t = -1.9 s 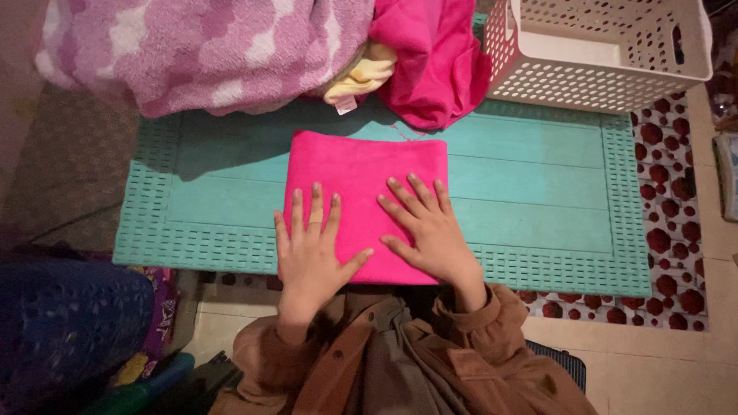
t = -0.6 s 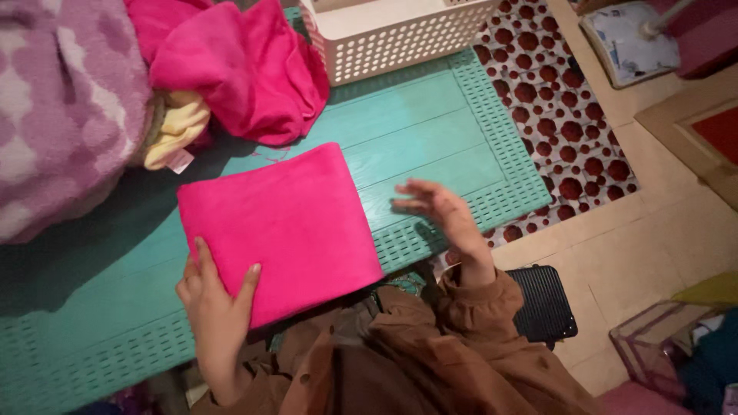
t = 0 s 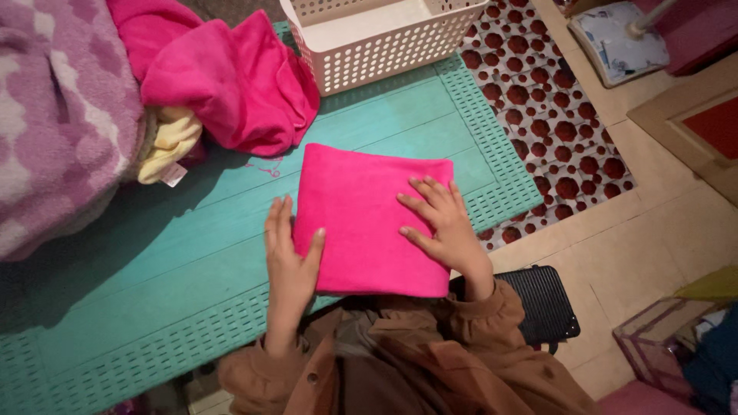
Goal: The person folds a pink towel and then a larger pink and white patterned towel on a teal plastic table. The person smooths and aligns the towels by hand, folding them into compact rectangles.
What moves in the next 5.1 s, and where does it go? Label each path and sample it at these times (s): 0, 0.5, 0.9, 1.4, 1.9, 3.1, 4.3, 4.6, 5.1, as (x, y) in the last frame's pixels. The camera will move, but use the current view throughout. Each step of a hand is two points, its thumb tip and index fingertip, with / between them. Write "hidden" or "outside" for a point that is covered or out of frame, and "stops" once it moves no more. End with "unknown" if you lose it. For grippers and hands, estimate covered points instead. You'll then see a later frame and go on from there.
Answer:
folded bright pink towel: (372, 222) (411, 200) (466, 161) (467, 145) (473, 148) (451, 143) (412, 168) stops
pink and white patterned towel: (60, 121) (60, 121) (60, 121) (60, 121) (60, 121) (60, 121) (60, 121) outside outside
left hand: (324, 228)/(288, 195) (406, 269)/(371, 216) (446, 204)/(416, 152) (443, 186)/(420, 141) (445, 189)/(417, 148) (437, 308)/(448, 274) outside (4, 202)/outside (51, 296)/(35, 305)
right hand: (400, 231)/(399, 197) (440, 217)/(454, 193) (463, 193)/(493, 169) (459, 168)/(484, 145) (428, 149)/(429, 118) (370, 109)/(386, 116) outside (168, 378)/(99, 371) outside

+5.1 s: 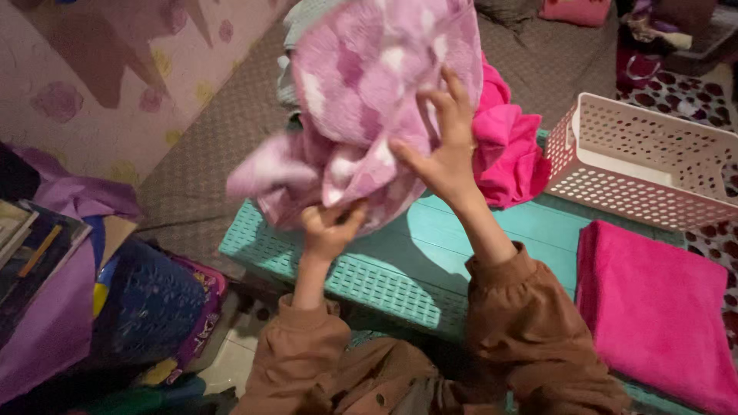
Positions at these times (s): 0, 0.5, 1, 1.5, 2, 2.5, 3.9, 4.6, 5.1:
pink and white patterned towel: (375, 115) (367, 162) (449, 259) (461, 266) (456, 268) (497, 298) (497, 295) (478, 300) (464, 296)
left hand: (362, 203)/(350, 201) (357, 219)/(324, 184) (461, 303)/(478, 261) (435, 326)/(429, 233) (420, 281)/(422, 234) (388, 262)/(386, 238) (443, 294)/(430, 237) (373, 303)/(371, 272) (358, 261)/(333, 224)
right hand: (397, 144)/(430, 92) (404, 185)/(407, 146) (558, 295)/(559, 282) (641, 337)/(688, 321) (549, 291)/(573, 267) (645, 361)/(676, 356) (585, 320)/(609, 308) (696, 367)/(675, 331) (539, 333)/(563, 305)

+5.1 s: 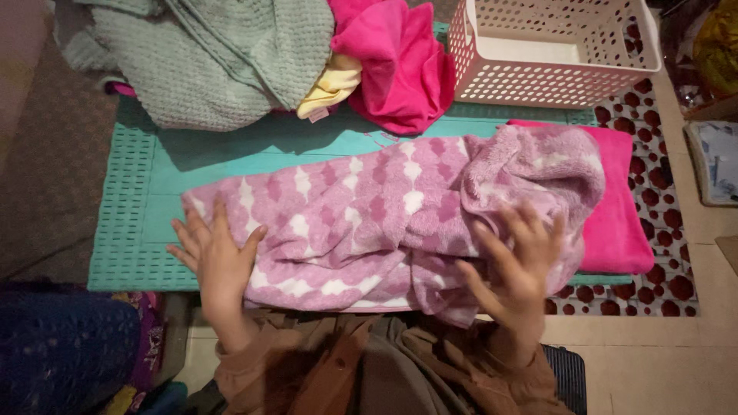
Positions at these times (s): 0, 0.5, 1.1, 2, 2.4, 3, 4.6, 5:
pink and white patterned towel: (398, 225) (407, 220) (457, 219) (461, 219) (452, 222) (467, 220) (390, 120) (417, 172)
left hand: (266, 229)/(220, 197) (234, 227)/(243, 201) (397, 294)/(374, 221) (394, 262)/(391, 253) (301, 237)/(302, 223) (375, 274)/(352, 201) (62, 42)/outside (306, 223)/(306, 163)
right hand: (462, 261)/(480, 228) (444, 243)/(463, 213) (417, 265)/(409, 260) (401, 272)/(415, 252) (465, 238)/(458, 231) (383, 303)/(403, 249) (564, 175)/(576, 146) (550, 192)/(554, 118)

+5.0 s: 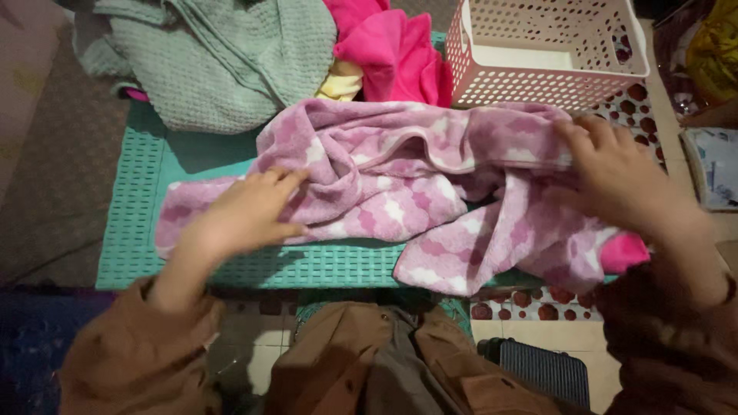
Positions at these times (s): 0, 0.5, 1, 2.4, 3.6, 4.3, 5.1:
pink and white patterned towel: (415, 184) (414, 176) (342, 161) (330, 195) (338, 191) (307, 158) (317, 194)
left hand: (308, 235)/(308, 177) (291, 210)/(282, 178) outside/(17, 106) (233, 262)/(209, 228) (222, 345)/(212, 323) (172, 335)/(119, 288) (190, 306)/(191, 264)
right hand: (546, 202)/(546, 131) (493, 237)/(460, 210) (612, 162)/(611, 136) (385, 151)/(388, 135) (299, 137)/(281, 118) outside (215, 316)/(189, 297)

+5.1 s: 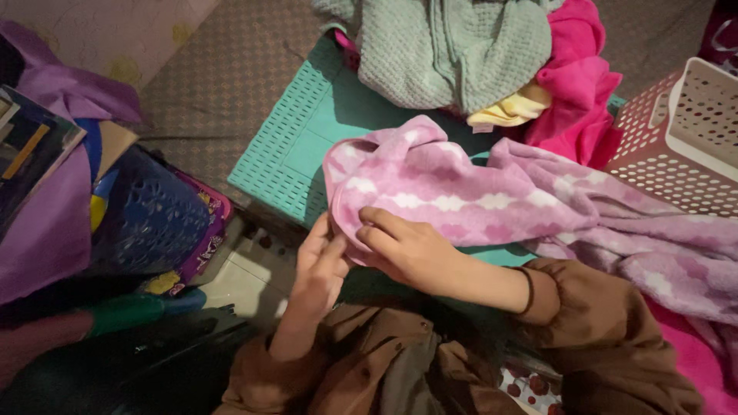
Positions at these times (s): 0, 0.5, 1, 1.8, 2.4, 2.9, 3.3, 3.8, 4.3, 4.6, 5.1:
pink and white patterned towel: (507, 202) (510, 201) (549, 205) (637, 221) (614, 210) (601, 216) (561, 207) (491, 140) (501, 210) (489, 222) (480, 218)
left hand: (342, 238)/(349, 204) (341, 244)/(308, 190) (394, 179)/(404, 155) (569, 137)/(630, 96) (485, 169)/(511, 131) (469, 112)/(477, 101) (386, 0)/outside outside (275, 180)/(289, 173) (309, 180)/(313, 161) (359, 160)/(354, 142)
right hand: (362, 258)/(359, 231) (377, 266)/(377, 242) (445, 208)/(446, 197) (504, 192)/(541, 171) (565, 184)/(563, 181) (458, 208)/(483, 200) (425, 236)/(450, 227) (548, 206)/(561, 186) (634, 311)/(613, 290) (526, 263)/(512, 244) (486, 175)/(487, 150)

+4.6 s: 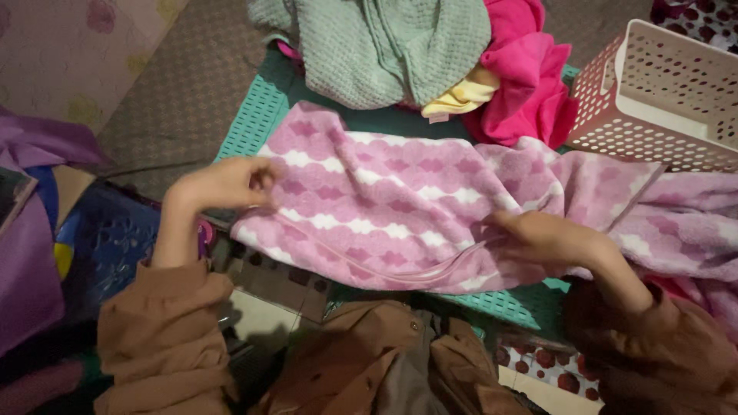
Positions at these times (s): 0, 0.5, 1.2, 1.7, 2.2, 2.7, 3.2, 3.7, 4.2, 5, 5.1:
pink and white patterned towel: (455, 213) (450, 210) (445, 200) (443, 197) (443, 198) (442, 198) (441, 197) (439, 198) (441, 198) (437, 202) (434, 201)
left hand: (272, 201)/(274, 180) (323, 170)/(316, 153) (271, 103)/(255, 102) (308, 144)/(312, 138) (305, 123)/(310, 107) (305, 111)/(307, 104) (280, 90)/(285, 82) (281, 95)/(280, 106) (299, 87)/(312, 88) (325, 161)/(310, 125) (322, 174)/(301, 133)
right hand: (497, 248)/(483, 231) (447, 166)/(443, 142) (479, 150)/(480, 139) (474, 154)/(475, 145) (476, 156)/(472, 148) (474, 157)/(471, 149) (473, 157)/(471, 150) (471, 158)/(469, 150) (472, 160)/(470, 150) (474, 159)/(472, 139) (475, 156)/(474, 137)

